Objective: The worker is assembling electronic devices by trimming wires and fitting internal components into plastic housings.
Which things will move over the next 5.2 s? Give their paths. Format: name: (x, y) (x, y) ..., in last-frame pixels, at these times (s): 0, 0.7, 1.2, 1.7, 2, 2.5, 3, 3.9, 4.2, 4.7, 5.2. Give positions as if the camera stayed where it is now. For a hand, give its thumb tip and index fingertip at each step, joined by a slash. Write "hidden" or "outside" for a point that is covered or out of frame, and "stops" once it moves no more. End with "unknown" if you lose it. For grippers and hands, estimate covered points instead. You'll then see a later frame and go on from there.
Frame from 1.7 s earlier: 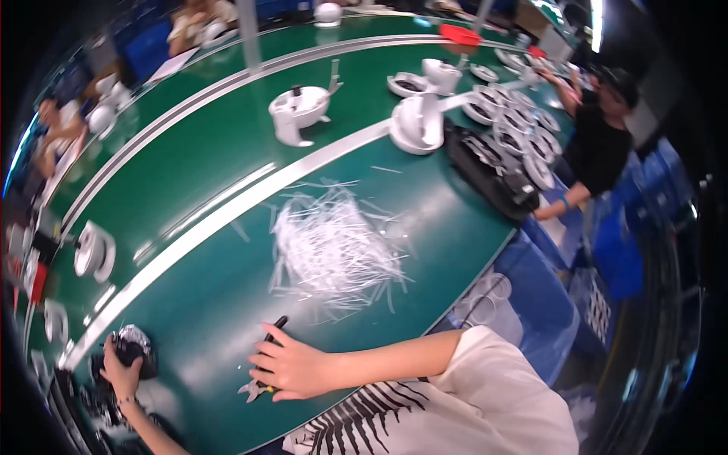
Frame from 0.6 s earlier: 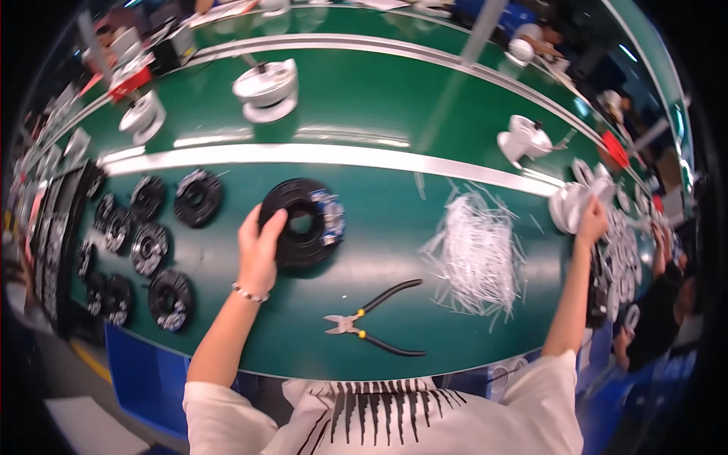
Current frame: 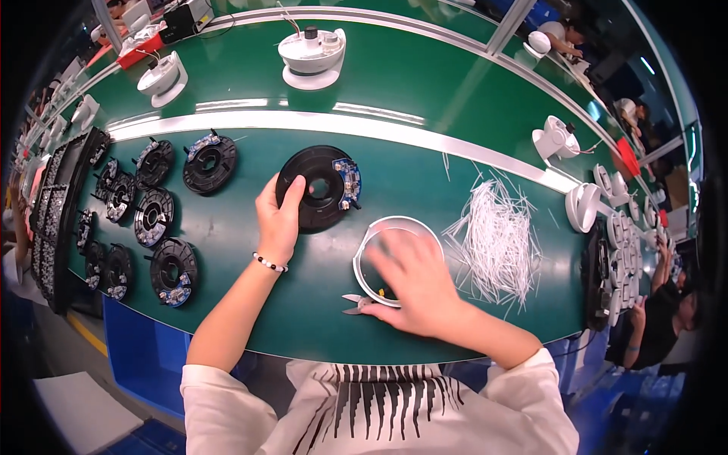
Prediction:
black and yellow cutting pliers: (371, 303) (371, 303) (371, 303) (371, 303) (371, 303) (371, 303) (371, 303) (378, 304) (453, 200) (495, 49) (496, 65)
black disc with circuit board: (318, 189) (339, 208) (330, 223) (334, 222) (327, 218) (309, 198) (286, 163) (448, 96) stops
white plastic housing ring: (397, 260) (349, 204) (331, 218) (328, 222) (325, 217) (307, 199) (287, 165) (450, 94) stops
left hand: (300, 177)/(307, 173) (314, 196)/(335, 189) (295, 180)/(341, 180) (274, 174)/(349, 175) (270, 175)/(343, 173) (259, 187)/(313, 166) (228, 166)/(288, 151) (250, 167)/(292, 162) (330, 101)/(346, 101) (449, 81)/(441, 74) (465, 63)/(458, 64)
right hand: (373, 305)/(378, 252) (327, 248)/(386, 157) (323, 274)/(355, 167) (324, 276)/(356, 163) (313, 269)/(362, 163) (287, 250)/(340, 154) (324, 179)/(297, 171) (422, 326)/(401, 285) (480, 192)/(478, 172) (521, 55)/(507, 39) (518, 71)/(505, 54)

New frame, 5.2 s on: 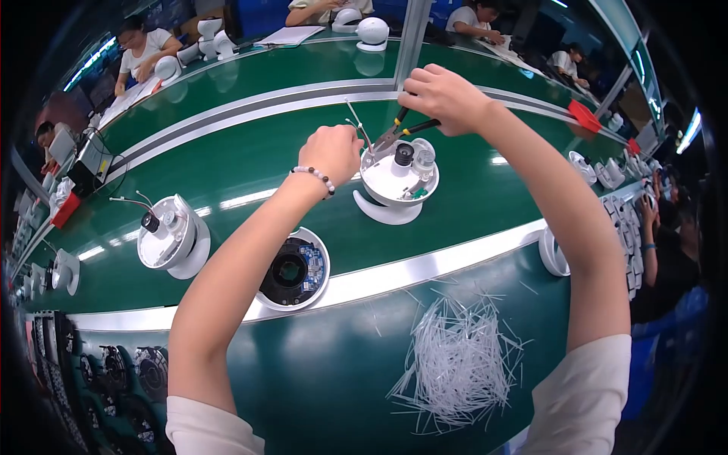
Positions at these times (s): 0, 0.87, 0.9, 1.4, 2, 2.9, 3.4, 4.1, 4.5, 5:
black and yellow cutting pliers: (399, 129) (479, 106) (472, 108) (273, 130) (224, 170) (231, 174) (324, 24) outside outside outside
black disc with circuit board: (154, 373) (154, 373) (154, 373) (154, 373) (154, 373) (154, 373) (154, 373) (147, 352) (206, 377) (265, 406)
white plastic housing ring: (554, 251) (554, 251) (554, 251) (554, 251) (554, 251) (554, 251) (554, 251) (554, 251) (554, 251) (572, 236)
left hand: (358, 144)/(352, 149) (382, 267)/(389, 238) (370, 279)/(379, 238) (198, 219)/(187, 226) (199, 185)/(197, 186) (201, 184)/(196, 187) (363, 347)/(332, 314) (141, 349)/(120, 327) (197, 373)/(191, 347) (263, 400)/(262, 368)
right hand: (435, 116)/(408, 103) (501, 111)/(490, 89) (503, 112)/(492, 90) (320, 114)/(289, 98) (261, 150)/(233, 140) (268, 162)/(252, 147) (342, 67)/(337, 41) outside (432, 401)/(448, 383) (565, 231)/(570, 233)

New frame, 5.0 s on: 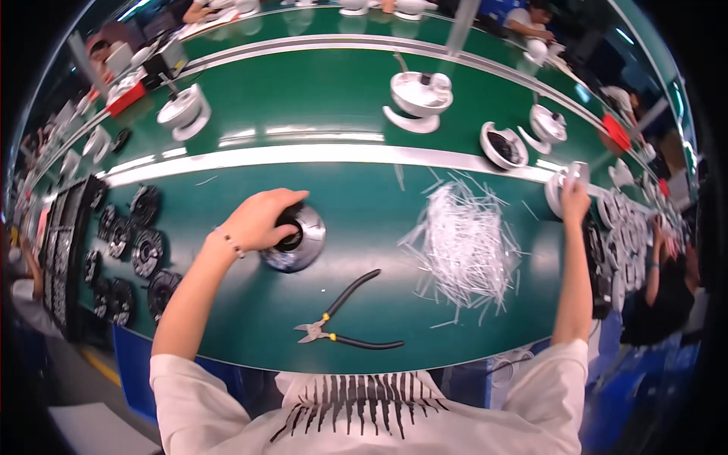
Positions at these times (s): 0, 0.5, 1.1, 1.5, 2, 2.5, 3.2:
black disc with circuit board: (291, 237) (299, 208) (292, 208) (288, 207) (294, 225) (295, 236) (297, 239)
white plastic housing ring: (571, 188) (378, 290) (348, 289) (352, 291) (310, 217) (299, 233) (303, 238)
left hand: (292, 230)/(304, 195) (283, 211)/(280, 196) (279, 221)/(275, 206) (277, 226)/(276, 204) (255, 229)/(298, 208) (259, 216)/(293, 206) (255, 215)/(296, 204)
right hand: (565, 179)/(570, 186) (359, 336)/(372, 326) (345, 335)/(332, 261) (355, 331)/(332, 250) (285, 250)/(327, 176) (284, 277)/(312, 187) (295, 280)/(297, 193)

